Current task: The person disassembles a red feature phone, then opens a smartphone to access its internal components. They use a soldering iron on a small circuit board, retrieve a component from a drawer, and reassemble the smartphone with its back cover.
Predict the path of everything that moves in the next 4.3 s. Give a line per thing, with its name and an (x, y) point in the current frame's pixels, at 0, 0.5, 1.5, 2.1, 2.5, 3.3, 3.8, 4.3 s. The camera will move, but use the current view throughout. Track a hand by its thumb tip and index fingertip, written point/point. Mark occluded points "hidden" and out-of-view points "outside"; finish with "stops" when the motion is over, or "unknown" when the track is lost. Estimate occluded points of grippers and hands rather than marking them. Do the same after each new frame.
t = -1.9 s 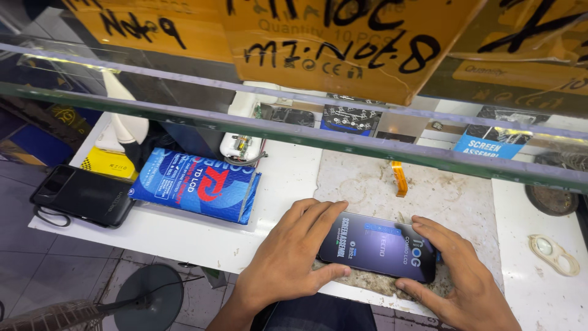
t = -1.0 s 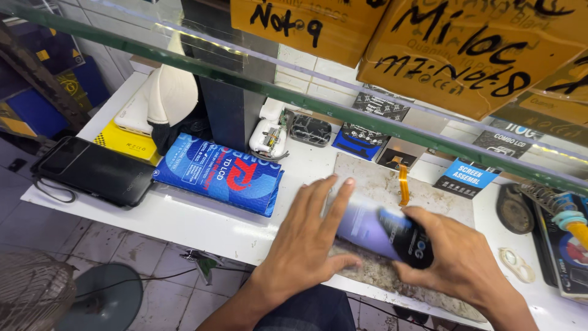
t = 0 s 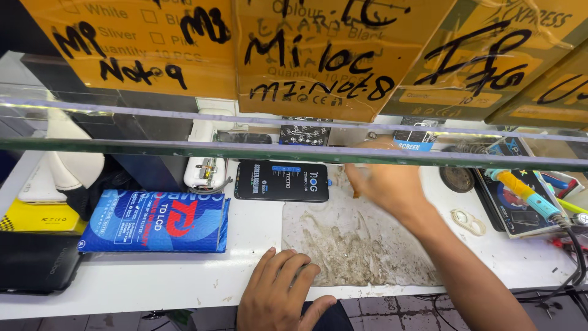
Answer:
small green circuit board: hidden hidden hidden (362, 245) (362, 262) stops
LCD panel with orange flex cable: (349, 140) (352, 141) (400, 138) (347, 145) stops
left hand: (332, 302)/(313, 269) (332, 300)/(312, 269) (349, 144)/(352, 126) (358, 257)/(348, 238) (359, 268)/(352, 255) stops
right hand: (347, 165)/(351, 152) (370, 134)/(369, 138) (421, 146)/(418, 147) (385, 174)/(383, 157) (373, 270)/(372, 250) (378, 269)/(378, 255) (376, 271)/(377, 253) (377, 266)/(377, 249)

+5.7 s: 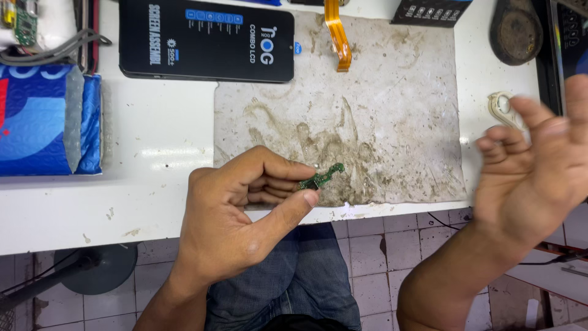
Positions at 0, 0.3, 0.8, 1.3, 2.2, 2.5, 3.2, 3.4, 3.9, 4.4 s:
small green circuit board: (322, 177) (322, 183) (315, 170) (307, 170) (308, 172) (307, 171) (314, 173) (307, 201) (305, 172) (310, 172)
yellow and blue soldering iron: outside outside (425, 256) (400, 242) (419, 261) (405, 255) (394, 254) (400, 267) (387, 245) (382, 253)
left hand: (309, 198)/(307, 181) (308, 196)/(309, 174) (300, 184)/(309, 161) (293, 185)/(302, 165) (295, 185)/(304, 167) (297, 186)/(305, 168) (296, 188)/(305, 172) (315, 197)/(328, 166) (289, 184)/(298, 166) (292, 183)/(304, 166)
right hand: (546, 139)/(558, 103) outside (443, 239)/(401, 254) (425, 233)/(395, 242) (419, 235)/(398, 224) (418, 242)/(408, 223) (391, 254)/(410, 241) (399, 260)/(414, 241) (400, 241)/(387, 228) (382, 253)/(399, 243)

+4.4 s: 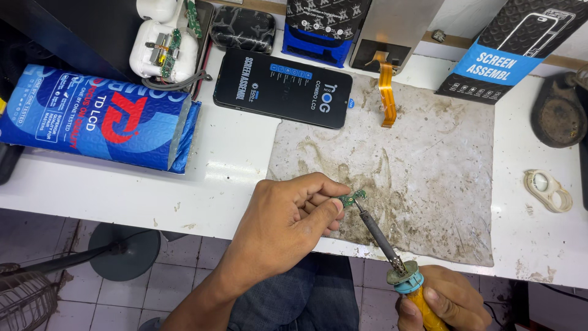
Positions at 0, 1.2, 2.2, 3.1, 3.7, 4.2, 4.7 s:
yellow and blue soldering iron: (409, 283) (414, 291) stops
right hand: (406, 289)/(425, 281) (434, 291)/(414, 281) (427, 304)/(433, 293) (446, 290)/(425, 279) (427, 302)/(427, 290) (436, 307)/(430, 292) (438, 304)/(425, 286)

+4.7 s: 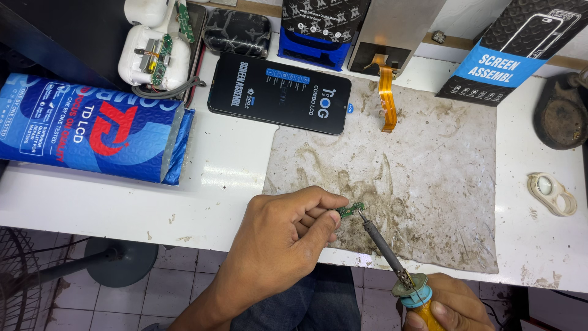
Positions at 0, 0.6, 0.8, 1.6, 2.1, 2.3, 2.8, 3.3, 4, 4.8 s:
small green circuit board: (349, 210) (348, 210) (350, 211) (349, 210) (349, 211) (348, 211) (348, 209) (352, 211) (332, 205) (332, 205)
yellow and blue soldering iron: (415, 295) (414, 294) (417, 296) (413, 294) (413, 294) (413, 294) (446, 299) outside outside hidden
left hand: (335, 218)/(344, 206) (334, 218)/(343, 206) (333, 219)/(343, 207) (332, 219)/(342, 207) (333, 219)/(343, 207) (333, 219)/(343, 207) (331, 219)/(341, 207) (346, 225)/(351, 199) (228, 261)/(231, 252) (98, 281)/(107, 279)
right hand: (437, 311)/(424, 291) (433, 304)/(424, 293) (438, 296)/(419, 287) (439, 299)/(424, 290) (436, 298)/(421, 291) (440, 299)/(427, 290) (476, 306)/(437, 301) outside (483, 274)/(497, 241) (329, 273)/(328, 258)

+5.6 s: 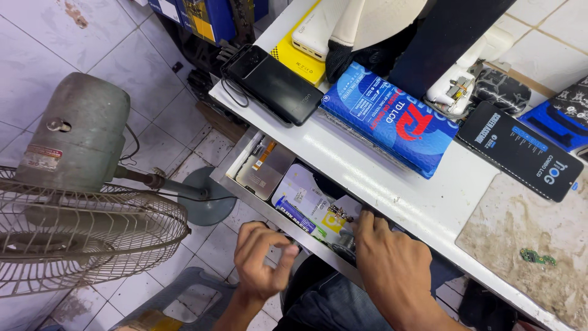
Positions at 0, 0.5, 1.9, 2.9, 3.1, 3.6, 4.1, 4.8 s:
blue flux paste syringe: (299, 217) hidden (272, 176) (475, 200) (466, 203) (452, 213) (486, 204) (442, 162)
green lighter: hidden hidden (307, 226) (307, 226) (311, 229) (283, 150) (307, 154) (307, 154)
solder wire spool: (345, 242) (340, 239) (358, 238) (360, 245) stops
white tin lid with yellow logo: (314, 202) (314, 202) (314, 202) (314, 202) (314, 202) (314, 202) (314, 202) (338, 216)
left hand: (296, 244)/(286, 241) (319, 203)/(322, 192) (261, 178)/(272, 167) (328, 251)/(314, 208) (312, 241)/(304, 221) (273, 161)/(266, 139) (320, 195)/(312, 182) (328, 203)/(307, 172)
right hand: (365, 240)/(371, 215) (362, 228)/(361, 211) (356, 252)/(366, 221) (477, 246)/(498, 237) (468, 246)/(487, 238) (379, 248)/(382, 235) (448, 228)/(467, 207) (454, 185)/(465, 165)

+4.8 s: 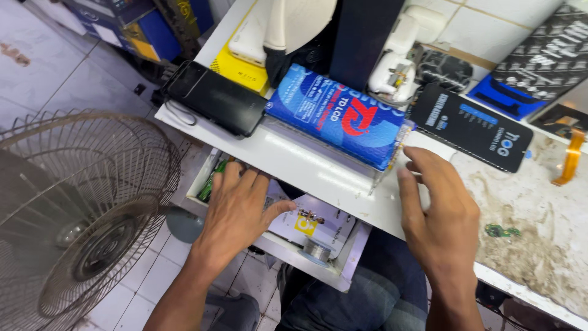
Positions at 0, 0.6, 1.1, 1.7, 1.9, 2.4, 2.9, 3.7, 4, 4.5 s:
white tin lid with yellow logo: (308, 219) (301, 220) (292, 220) outside outside outside outside outside stops
yellow-rimmed tin of spare parts: hidden (301, 206) (293, 217) outside outside outside outside stops
left hand: (291, 208)/(267, 181) (277, 209)/(269, 188) (264, 225)/(254, 197) (378, 296)/(378, 216) (412, 298)/(423, 244) (448, 304)/(451, 262) (458, 303)/(461, 263) (456, 256)/(471, 235) (445, 249)/(450, 225) (441, 250)/(438, 222)
right hand: (402, 173)/(409, 151) (337, 237)/(337, 219) (333, 247)/(342, 227) outside outside outside outside outside outside outside

